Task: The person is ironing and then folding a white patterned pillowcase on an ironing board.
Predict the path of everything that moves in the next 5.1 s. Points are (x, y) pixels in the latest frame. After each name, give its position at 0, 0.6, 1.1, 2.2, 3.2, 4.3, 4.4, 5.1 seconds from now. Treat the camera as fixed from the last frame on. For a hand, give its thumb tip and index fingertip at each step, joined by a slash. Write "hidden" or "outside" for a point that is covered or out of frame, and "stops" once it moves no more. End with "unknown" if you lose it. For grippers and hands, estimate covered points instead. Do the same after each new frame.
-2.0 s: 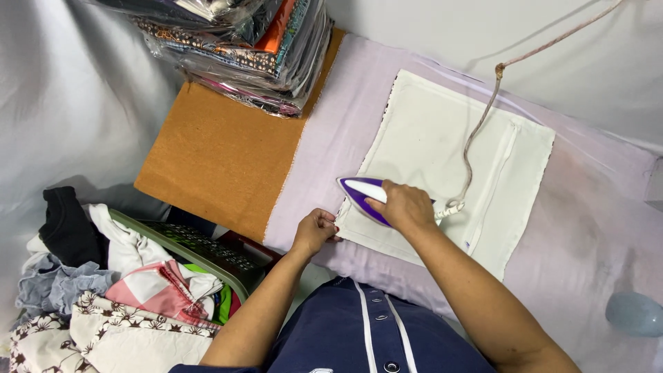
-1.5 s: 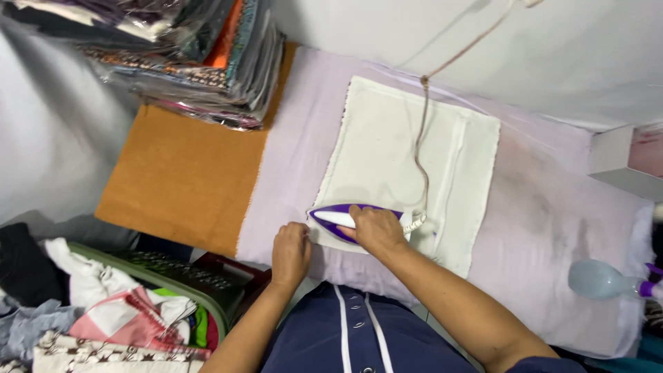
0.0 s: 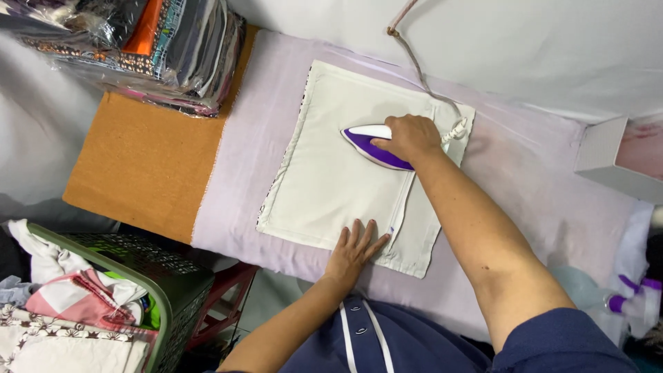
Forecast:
purple and white iron: (388, 146) (378, 202) (364, 241) (439, 264) (439, 212) (448, 138) (446, 142) (411, 249)
left hand: (366, 255)/(389, 232) (368, 258)/(382, 243) (293, 236)/(291, 210) (341, 243)/(342, 215) (344, 247)/(342, 217) (388, 258)/(401, 248) (383, 260)/(400, 259) (329, 250)/(328, 225)
right hand: (374, 145)/(393, 134) (364, 202)/(383, 193) (351, 249)/(368, 235) (442, 245)/(461, 247) (441, 190)/(461, 196) (439, 128)/(460, 122) (438, 130)/(456, 124) (398, 250)/(412, 237)

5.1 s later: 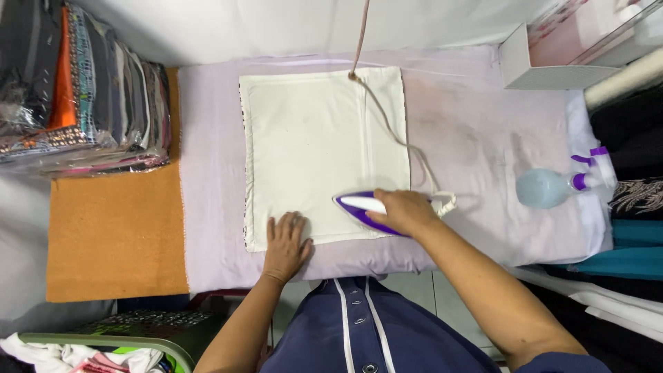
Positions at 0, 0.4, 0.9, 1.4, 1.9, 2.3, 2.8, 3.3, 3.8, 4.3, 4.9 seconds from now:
purple and white iron: (379, 211) (394, 188) (398, 107) (452, 50) (460, 73) (462, 94) stops
white pillowcase with brown floral pattern: (325, 159) (325, 159) (325, 159) (325, 159) (330, 143) (330, 147) (319, 104) (323, 154) (331, 172) (332, 169) (341, 171)
left hand: (310, 240)/(301, 218) (297, 240)/(278, 217) (274, 175)/(261, 155) (247, 124)/(239, 106) (259, 89)/(245, 82) (249, 86)/(251, 87) (193, 69)/(192, 64) (220, 200)/(219, 196) (240, 220)/(238, 213) (250, 113)/(254, 123) (277, 101)/(273, 85)
right hand: (368, 216)/(377, 201) (386, 178)/(406, 176) (390, 96)/(410, 91) (433, 53)/(452, 52) (430, 102)/(434, 100) (387, 77)/(378, 60) (425, 12)/(425, 8) (437, 202)/(420, 193) (405, 210)/(406, 196) (397, 94)/(404, 86) (390, 83)/(395, 79)

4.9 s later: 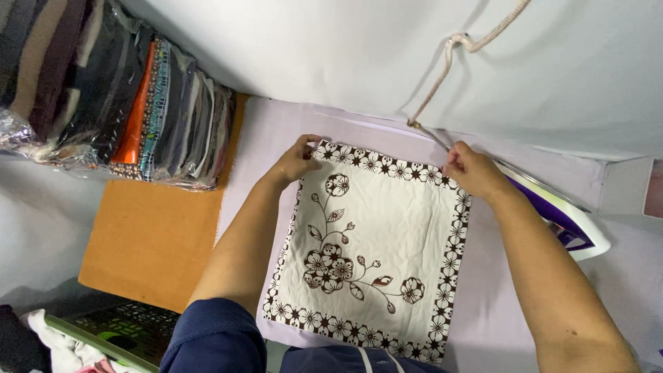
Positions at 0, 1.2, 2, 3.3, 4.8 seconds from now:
purple and white iron: (555, 214) (555, 214) (555, 214) (421, 369) (302, 364)
white pillowcase with brown floral pattern: (371, 249) (368, 240) (369, 240) (344, 256) (335, 263)
left hand: (319, 161)/(319, 143) (319, 226)/(308, 196) (283, 304)/(276, 275) (272, 324)/(246, 311) (258, 301)/(259, 300)
right hand: (446, 166)/(453, 162) (420, 234)/(434, 220) (444, 294)/(461, 273) (422, 350)/(431, 329) (304, 351)/(320, 328)

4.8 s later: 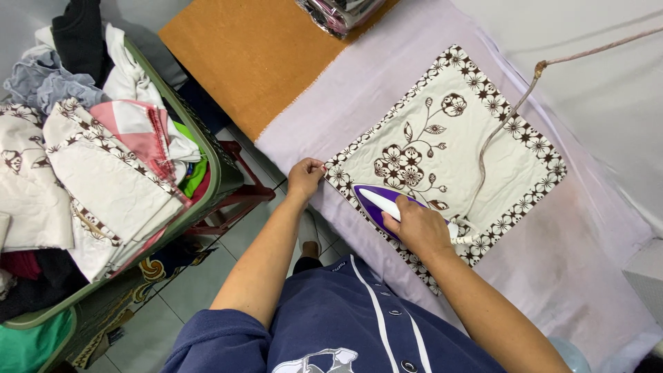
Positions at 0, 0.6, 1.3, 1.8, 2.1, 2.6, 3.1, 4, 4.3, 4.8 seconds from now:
purple and white iron: (397, 216) (378, 191) (433, 211) (436, 184) (453, 162) (462, 168) (484, 129) (504, 115) (532, 175) (568, 145)
white pillowcase with brown floral pattern: (445, 168) (459, 161) (469, 169) (475, 178) (470, 175) (444, 183) (440, 182) (438, 178) (444, 179) (444, 179)
left hand: (324, 168)/(325, 167) (319, 164)/(324, 162) (387, 150)/(384, 149) (384, 144)/(383, 144) (381, 139)/(381, 139) (399, 116)/(399, 118) (413, 92)/(413, 92) (432, 86)/(432, 74) (472, 122)/(491, 97) (476, 129)/(490, 101)
right hand: (382, 215)/(403, 208) (364, 190)/(386, 187) (417, 213)/(440, 212) (420, 181)/(441, 187) (438, 152)/(457, 159) (439, 163)/(456, 163) (462, 119)/(483, 126) (482, 105)/(498, 113) (502, 167)/(521, 179) (554, 133)/(566, 149)

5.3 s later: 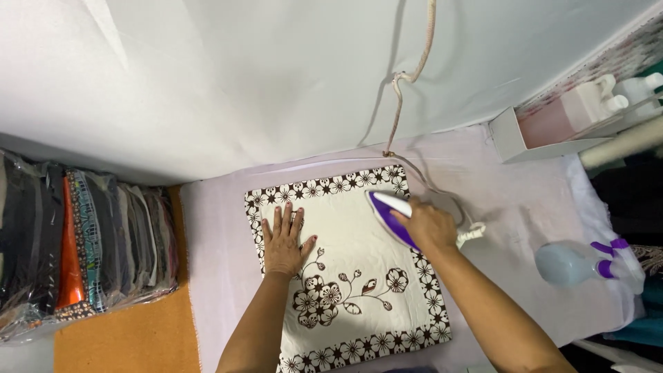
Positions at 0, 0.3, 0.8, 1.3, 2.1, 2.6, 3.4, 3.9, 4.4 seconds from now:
purple and white iron: (400, 220) (400, 182) (383, 188) (340, 198) (270, 217) (272, 227) (310, 237) (362, 242) (339, 284)
white pillowcase with brown floral pattern: (345, 267) (345, 267) (344, 272) (346, 270) (355, 264) (361, 261) (355, 273) (346, 274) (353, 273)
left hand: (314, 236)/(301, 208) (311, 236)/(299, 209) (253, 236)/(242, 227) (249, 233)/(247, 235) (266, 248)/(265, 241) (276, 262)/(273, 255) (283, 297)/(277, 288) (275, 312)/(269, 305) (287, 343)/(286, 340)
right hand: (391, 217)/(413, 210) (389, 170)/(413, 164) (376, 194)/(388, 176) (328, 204)/(343, 186) (257, 222)/(272, 203) (256, 232)/(271, 213) (292, 239)/(311, 219) (348, 242)/(363, 223) (322, 288)/(336, 265)

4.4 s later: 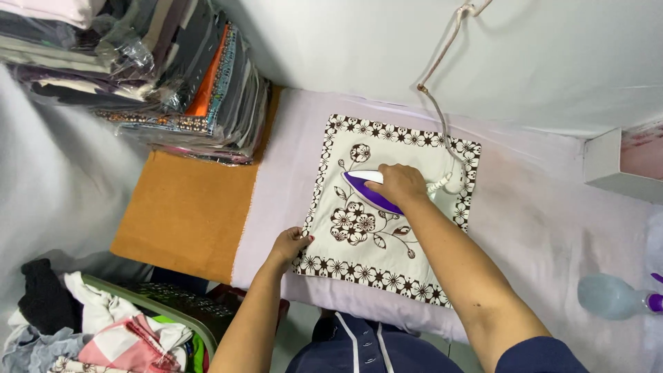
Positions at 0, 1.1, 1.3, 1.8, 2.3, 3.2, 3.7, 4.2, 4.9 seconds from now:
purple and white iron: (380, 191) (433, 218) (427, 234) (397, 238) (351, 247) (476, 291) (467, 291) (465, 222) (475, 152)
white pillowcase with brown floral pattern: (388, 207) (382, 204) (383, 204) (387, 203) (401, 201) (404, 206) stops
left hand: (313, 238)/(312, 237) (299, 228)/(302, 232) (302, 243)/(300, 241) (304, 256)/(302, 248) (305, 250)/(303, 248) (337, 255)/(332, 229) (369, 262)/(374, 226) (374, 264)/(366, 223) (404, 236)/(409, 204)
right hand: (365, 187)/(382, 176) (420, 213)/(434, 203) (413, 232)/(428, 223) (384, 228)/(406, 225) (332, 250)/(349, 238) (477, 270)/(496, 277) (465, 270)/(480, 278) (467, 202)/(484, 209) (475, 132)/(490, 137)

